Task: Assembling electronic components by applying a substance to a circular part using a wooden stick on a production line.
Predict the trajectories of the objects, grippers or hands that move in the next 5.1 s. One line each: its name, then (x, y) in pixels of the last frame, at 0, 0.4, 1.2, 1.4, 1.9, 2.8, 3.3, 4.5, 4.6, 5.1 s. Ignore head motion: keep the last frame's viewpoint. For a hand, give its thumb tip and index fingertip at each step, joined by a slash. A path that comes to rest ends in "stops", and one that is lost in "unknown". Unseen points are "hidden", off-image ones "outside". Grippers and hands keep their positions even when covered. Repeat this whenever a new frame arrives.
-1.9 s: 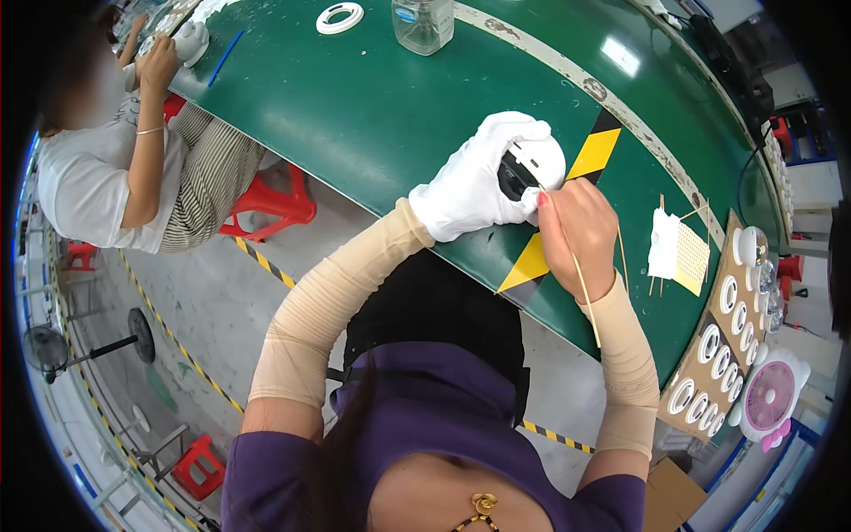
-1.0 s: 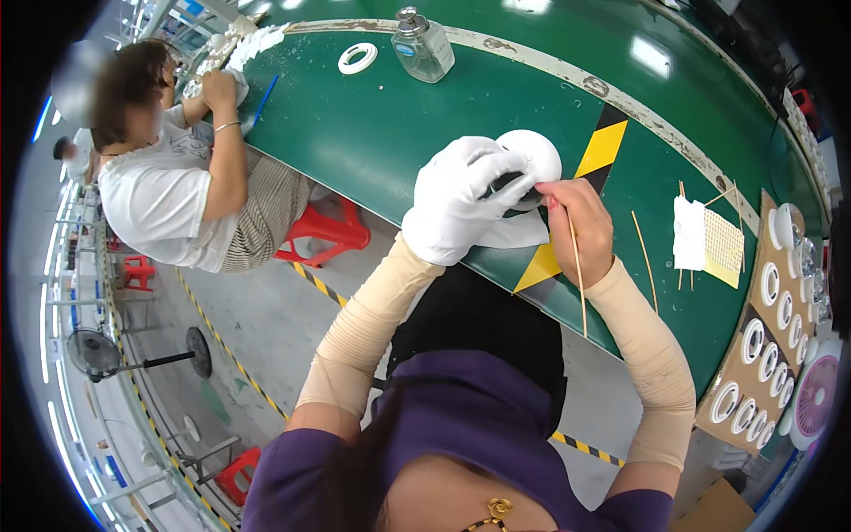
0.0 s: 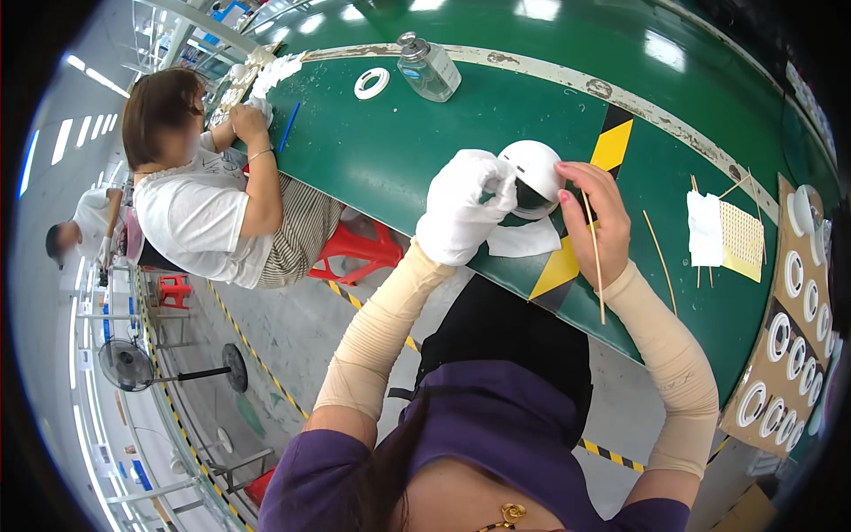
white and black dome-shaped device: (529, 178) (529, 178) (522, 173) (522, 173) (524, 171) (539, 178) (542, 177) (540, 179) (540, 179) (549, 178)
thin wooden stick: (596, 255) (612, 257) (613, 261) (602, 247) (611, 239) (613, 247) (588, 251) (614, 254) stops
white wiping cloth: (524, 239) (524, 239) (518, 212) (508, 188) (514, 188) (531, 196) (507, 187) (526, 191) (524, 193) (520, 185)
left hand: (512, 182)/(509, 177) (545, 225)/(486, 133) (524, 256)/(517, 245) (533, 243)/(534, 221) (527, 221)/(544, 195) (566, 210)/(534, 133) (563, 206)/(542, 135) (561, 209)/(552, 144) (559, 206)/(551, 141) (565, 212)/(559, 145)
right hand: (564, 193)/(565, 167) (572, 200)/(568, 167) (587, 212)/(586, 206) (581, 192)/(579, 184) (568, 208)/(560, 196) (578, 216)/(572, 204) (556, 200)/(547, 188) (578, 221)/(572, 205) (572, 212)/(566, 197) (566, 202)/(562, 193)

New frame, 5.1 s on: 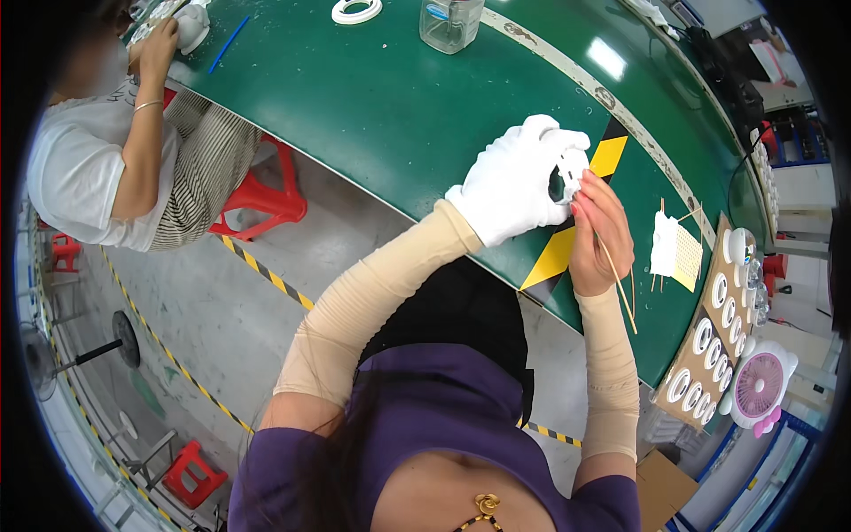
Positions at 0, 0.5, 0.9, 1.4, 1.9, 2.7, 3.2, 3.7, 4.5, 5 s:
white and black dome-shaped device: (566, 176) (564, 178) (561, 171) (553, 169) (549, 169) (548, 171) (556, 160) (557, 162) stops
thin wooden stick: (610, 262) (605, 256) (620, 255) (609, 267) (601, 270) (594, 261) (663, 239) (621, 239) (594, 223) (596, 238)
white wiping cloth: (573, 186) (570, 176) (576, 189) (579, 188) (571, 183) (558, 210) (592, 187) (600, 179) (595, 169) (595, 169)
left hand: (567, 210)/(578, 145) (567, 203)/(563, 132) (566, 203)/(556, 122) (550, 206)/(539, 122) (554, 206)/(540, 123) (532, 211)/(563, 140) (545, 202)/(566, 122) (560, 207)/(566, 123) stops
right hand: (574, 202)/(579, 194) (568, 194)/(572, 191) (573, 202)/(580, 192) (576, 218)/(575, 205) (591, 231)/(584, 212) (565, 215)/(566, 205) (624, 205)/(612, 202) (575, 195)/(577, 183) (569, 173)/(574, 170) (570, 179)/(573, 183)

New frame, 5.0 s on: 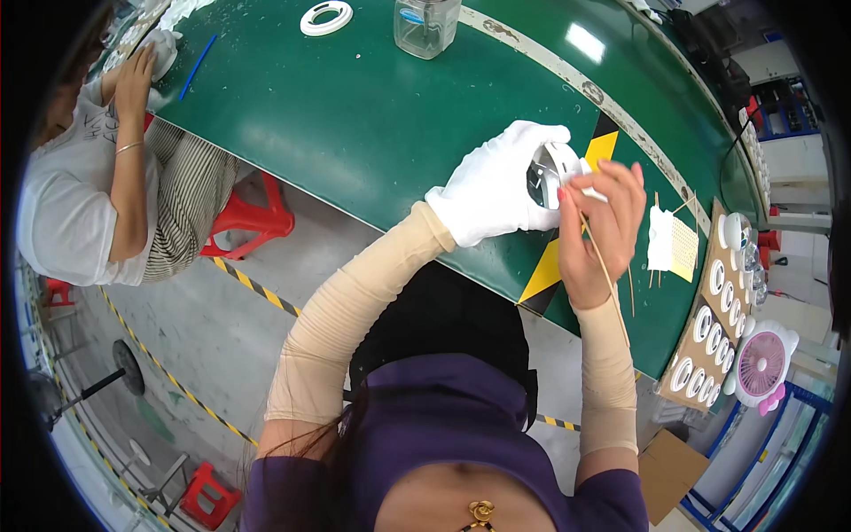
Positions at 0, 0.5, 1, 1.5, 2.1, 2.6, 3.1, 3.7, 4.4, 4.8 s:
thin wooden stick: (594, 247) (586, 257) (584, 260) (587, 253) (612, 259) (663, 230) (600, 2) outside outside (583, 1)
right hand: (565, 188)/(568, 192) (564, 203)/(567, 211) (564, 192)/(567, 197) (560, 199)/(568, 202) (569, 205)/(573, 202) (616, 190)/(605, 174) (550, 22)/(538, 16) outside outside (556, 2)/outside

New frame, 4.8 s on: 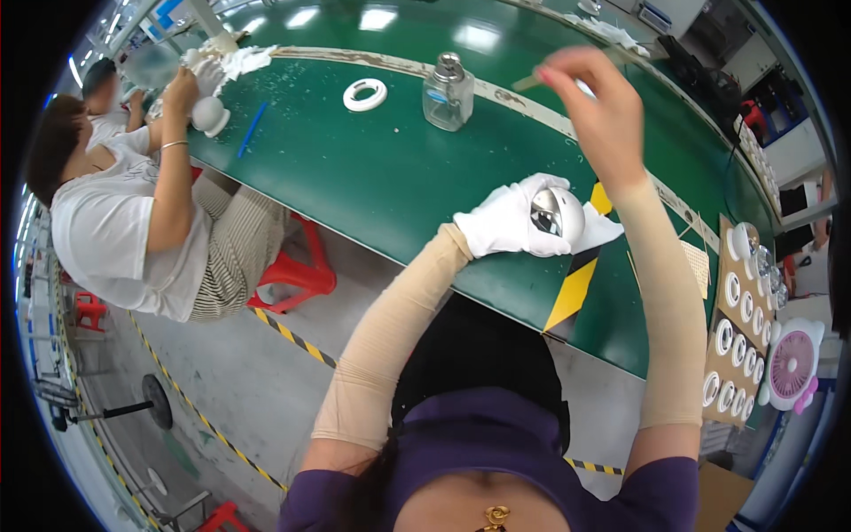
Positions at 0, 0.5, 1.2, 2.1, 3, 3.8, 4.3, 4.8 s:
thin wooden stick: (565, 69) (593, 264) (579, 277) (594, 290) (592, 293) (578, 279) (589, 290) (587, 295)
right hand: (545, 75)/(544, 67) (581, 231)/(575, 219) (575, 241)/(565, 222) (584, 261)/(577, 235) (580, 264)/(578, 241) (568, 240)/(561, 223) (577, 261)/(574, 236) (577, 264)/(574, 244)

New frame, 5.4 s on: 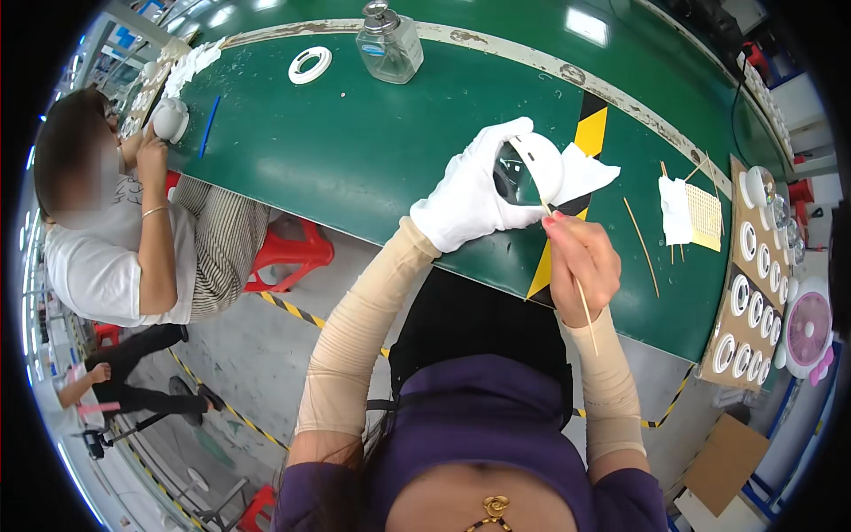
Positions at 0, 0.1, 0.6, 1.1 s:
right hand: (555, 229)/(550, 219) (554, 231)/(548, 219) (546, 209)/(539, 191) (554, 217)/(545, 195)

